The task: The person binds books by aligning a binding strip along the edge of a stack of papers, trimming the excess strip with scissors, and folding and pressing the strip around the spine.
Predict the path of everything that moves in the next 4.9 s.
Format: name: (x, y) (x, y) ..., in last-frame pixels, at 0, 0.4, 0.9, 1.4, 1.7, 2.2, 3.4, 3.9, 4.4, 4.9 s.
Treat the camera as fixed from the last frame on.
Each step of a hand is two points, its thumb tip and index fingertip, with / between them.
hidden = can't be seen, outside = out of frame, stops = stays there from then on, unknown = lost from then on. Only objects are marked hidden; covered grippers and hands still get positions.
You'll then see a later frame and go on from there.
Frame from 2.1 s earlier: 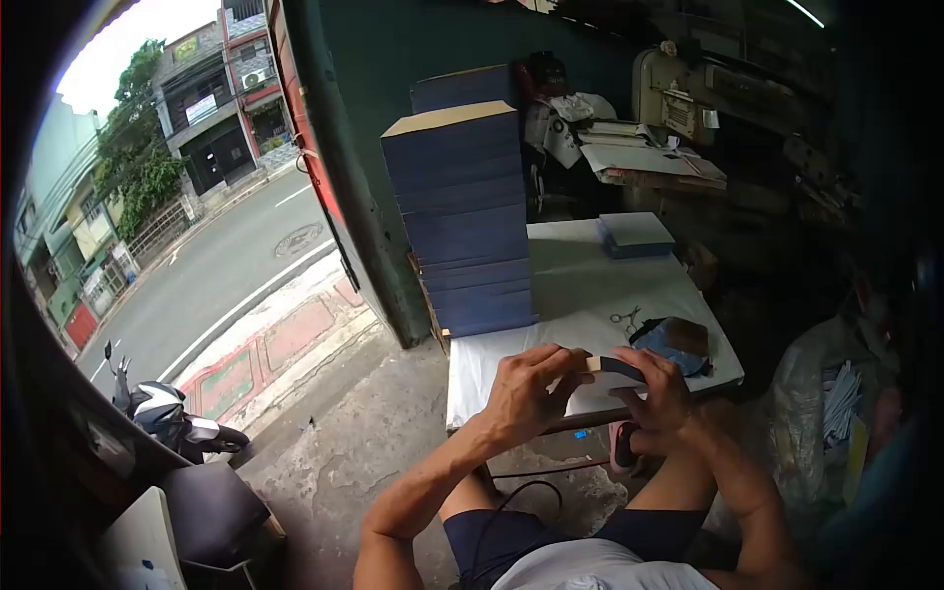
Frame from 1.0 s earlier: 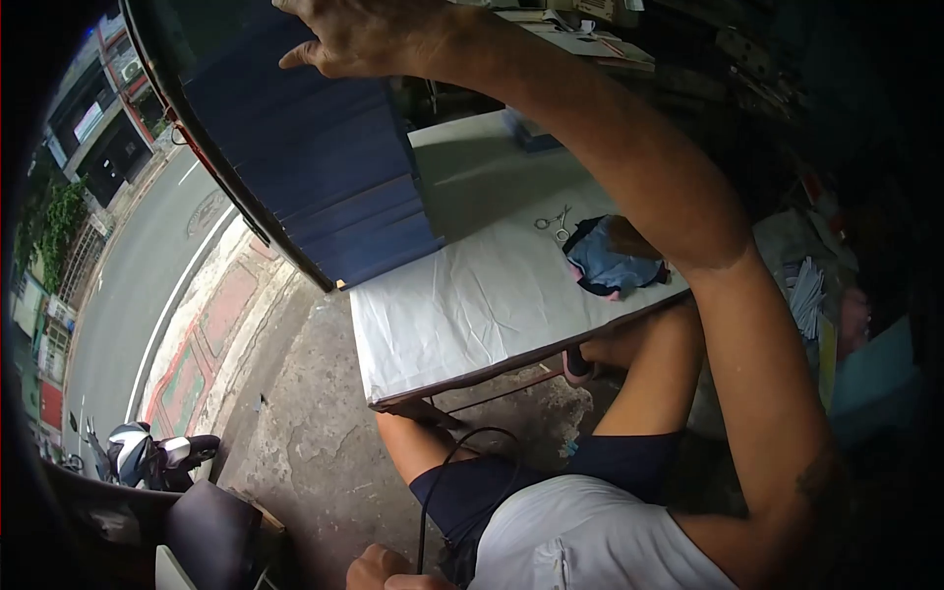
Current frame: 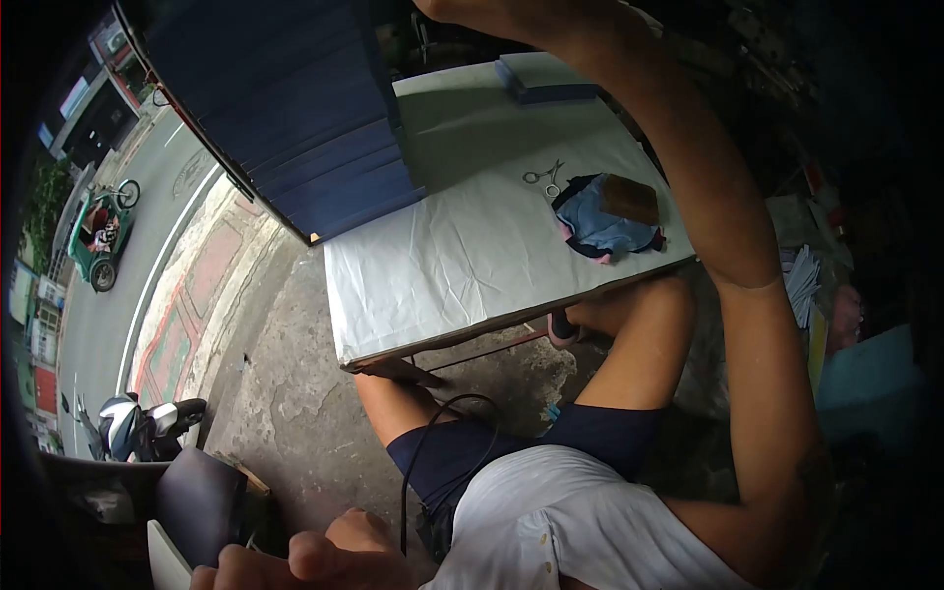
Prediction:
white booklet with brown back cover: (547, 71) (547, 71) (547, 71) (547, 71) (554, 70) (558, 73) (509, 249) (508, 255) (488, 237) (465, 253)
right hand: outside (454, 21)/outside (563, 63)/(578, 56) (590, 74)/(599, 82) (590, 80)/(598, 83) (592, 65)/(589, 65) (593, 291)/(597, 266) (558, 313)/(556, 292) (494, 301)/(493, 283) (510, 298)/(499, 290)

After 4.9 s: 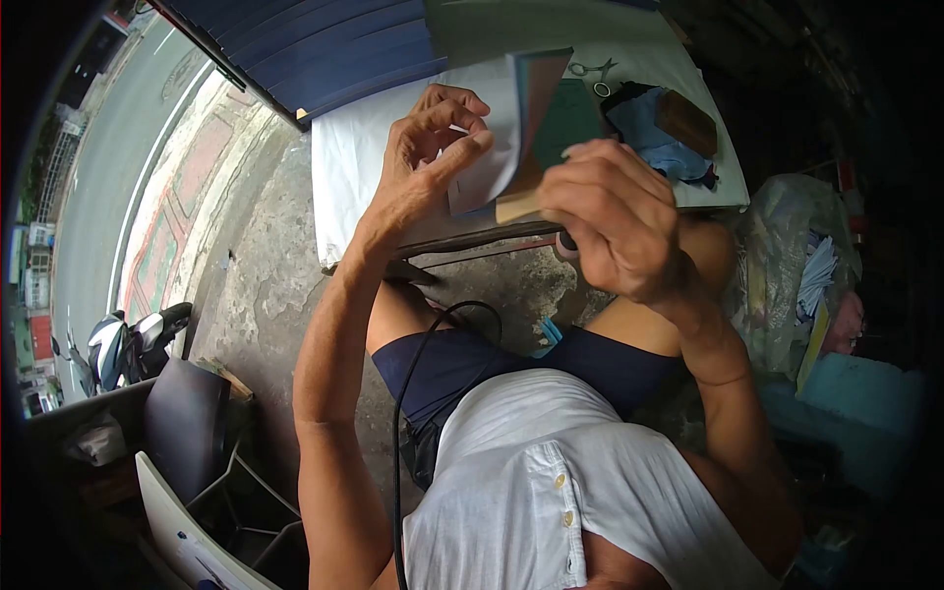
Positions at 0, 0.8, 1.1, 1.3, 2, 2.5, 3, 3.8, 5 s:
white booklet with brown back cover: (509, 136) (528, 149) (643, 128) stops
tan paper binding strip: (519, 206) (624, 197) (633, 223) (639, 260) (706, 198) (691, 114) (689, 114) (727, 120) (707, 124)
left hand: (487, 142)/(483, 145) (480, 255)/(465, 199) (484, 232)/(470, 177) (618, 224)/(615, 162) (714, 183)/(710, 168) (655, 67)/(656, 58) (651, 156)/(663, 154) (709, 172)/(761, 131) (724, 213)/(740, 128)
right hand: (561, 206)/(553, 195) (610, 205)/(612, 157) (646, 178)/(638, 164) (658, 249)/(654, 244) (731, 200)/(727, 202) (726, 141)/(726, 142) (724, 143)/(724, 145) (733, 134)/(728, 133) (728, 159)/(731, 146)

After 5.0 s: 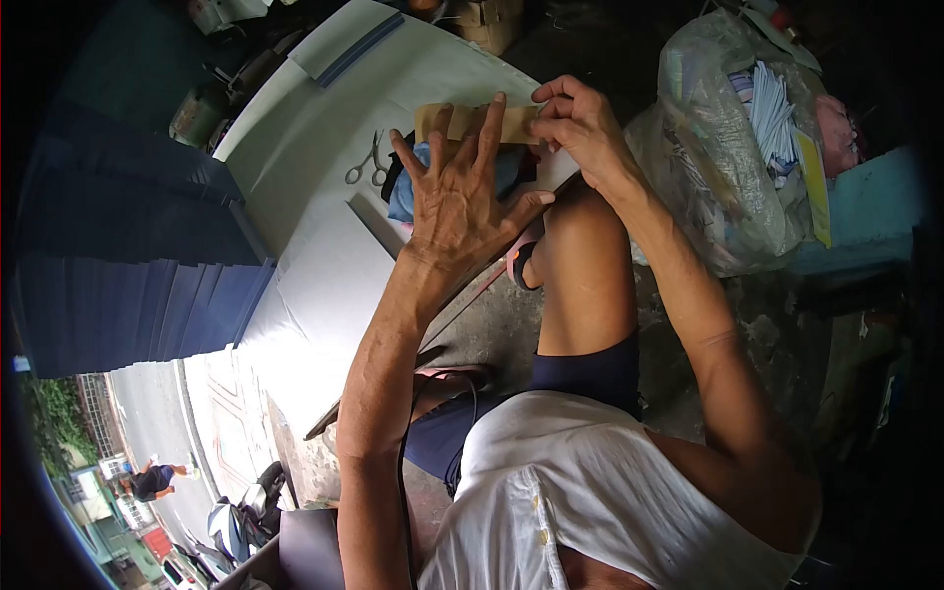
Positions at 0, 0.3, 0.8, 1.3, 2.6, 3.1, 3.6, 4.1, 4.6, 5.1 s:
tan paper binding strip: (475, 124) (517, 128) (598, 141) (436, 59) (513, 131) (616, 103) (564, 168) (408, 428) (389, 372) (392, 358)
left hand: (554, 201)/(498, 100) (546, 194)/(485, 97) (585, 164)/(579, 80) (438, 50)/(433, 36) (529, 201)/(500, 100) (470, 210)/(436, 135) (443, 264)/(396, 196) (405, 457)/(375, 421) (342, 395)/(345, 396) (343, 387)/(345, 392)
right hand: (534, 127)/(534, 104) (584, 133)/(591, 112) (659, 130)/(650, 100) (537, 147)/(517, 118) (587, 128)/(583, 131) (685, 121)/(689, 122) (729, 200)/(728, 200) (473, 404)/(468, 401) (437, 323)/(449, 319) (431, 308)/(450, 310)

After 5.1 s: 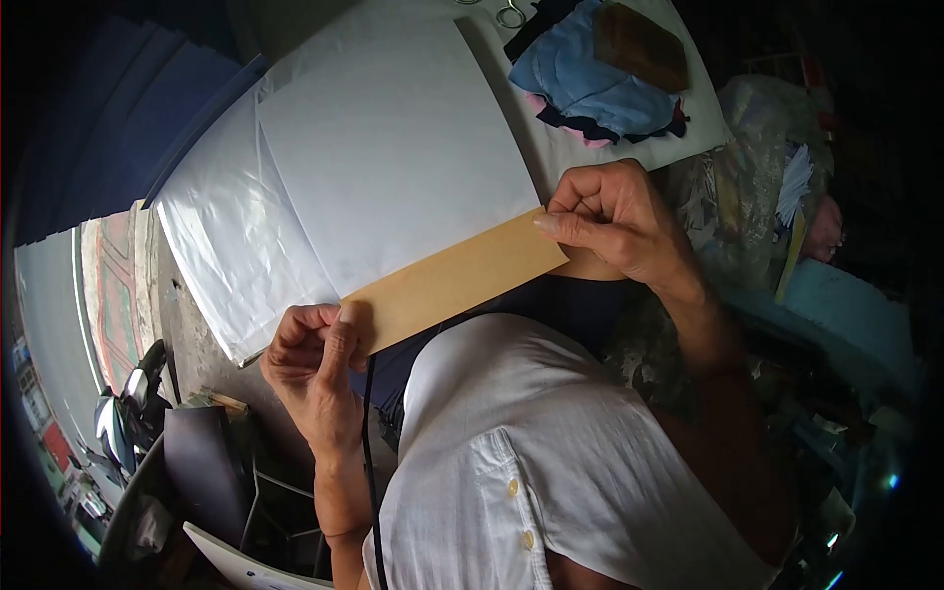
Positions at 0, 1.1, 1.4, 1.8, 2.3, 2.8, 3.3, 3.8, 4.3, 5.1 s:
white booklet with brown back cover: (395, 155) (395, 155) (395, 155) (395, 155) (395, 155) (395, 155) (386, 145) (393, 154) (393, 150) (418, 225)
tan paper binding strip: (454, 279) (450, 277) (443, 280) (444, 278) (443, 279) (442, 276) (436, 286) (443, 270) (444, 276) (535, 265)
left hand: (344, 307)/(343, 315) (343, 306)/(341, 316) (347, 303)/(343, 318) (346, 300)/(344, 317) (348, 299)/(344, 319) (348, 296)/(327, 304) (412, 269)/(371, 205) (358, 282)/(320, 198) (390, 289)/(384, 192) (354, 242)/(282, 165)
right hand: (540, 224)/(560, 235) (540, 219)/(560, 233) (539, 216)/(559, 232) (539, 215)/(566, 231) (540, 215)/(563, 231) (541, 212)/(572, 226) (460, 250)/(495, 231) (525, 226)/(572, 195) (511, 244)/(538, 211) (537, 309)/(552, 224)

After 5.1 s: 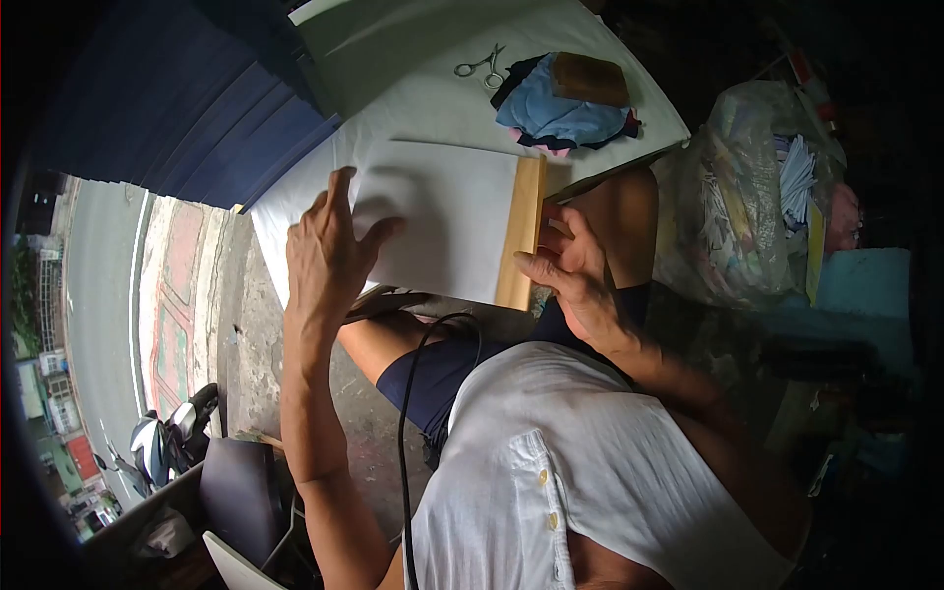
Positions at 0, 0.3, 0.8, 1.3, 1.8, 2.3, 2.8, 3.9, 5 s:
white booklet with brown back cover: (443, 221) (459, 237) (478, 222) (409, 153) (424, 169) stops
tan paper binding strip: (521, 233) (527, 208) (507, 164) (431, 208) (461, 250) (465, 245) (463, 240) (450, 230) (455, 226)
left hand: (398, 227)/(354, 175) (435, 222)/(403, 147) (424, 161)/(427, 99) (358, 217)/(357, 209) (414, 270)/(418, 231) (429, 257)/(416, 224) (399, 270)/(408, 226) (386, 257)/(383, 247) (364, 228)/(347, 216)
right hand: (520, 255)/(534, 210) (529, 251)/(556, 209) (561, 203)/(574, 117) (506, 172)/(475, 164) (518, 223)/(492, 204) (504, 226)/(494, 211) (512, 216)/(491, 197) (513, 190)/(521, 181) (517, 164)/(498, 148)

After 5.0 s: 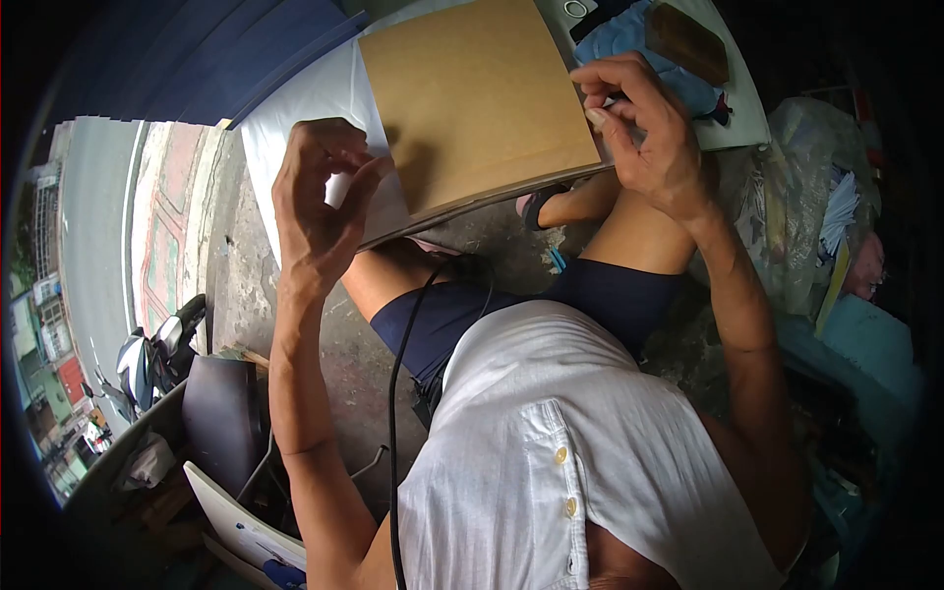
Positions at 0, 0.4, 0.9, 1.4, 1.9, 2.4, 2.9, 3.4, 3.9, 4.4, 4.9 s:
white booklet with brown back cover: (475, 100) (481, 93) (479, 96) (465, 107) (464, 103) (456, 111) (463, 119) (461, 109) (454, 116) (470, 100) (361, 135)
tan paper binding strip: (504, 177) (510, 167) (528, 174) (493, 187) (503, 172) (501, 176) (498, 179) (501, 181) (504, 183) (557, 159) (516, 192)
left hand: (383, 161)/(361, 144) (481, 242)/(486, 216) (491, 223)/(510, 192) (399, 246)/(405, 213) (370, 207)/(410, 162) (362, 213)/(399, 163) (358, 217)/(400, 172) (358, 219)/(402, 174) (354, 221)/(400, 174) (364, 71)/(351, 45) (263, 279)/(229, 247)
right hand: (597, 118)/(583, 93) (519, 242)/(496, 197) (620, 193)/(605, 157) (590, 182)/(564, 146) (494, 215)/(466, 180) (489, 197)/(446, 182) (619, 167)/(620, 158) (458, 212)/(461, 213) (626, 151)/(633, 149) (465, 226)/(446, 167) (551, 20)/(480, 3)

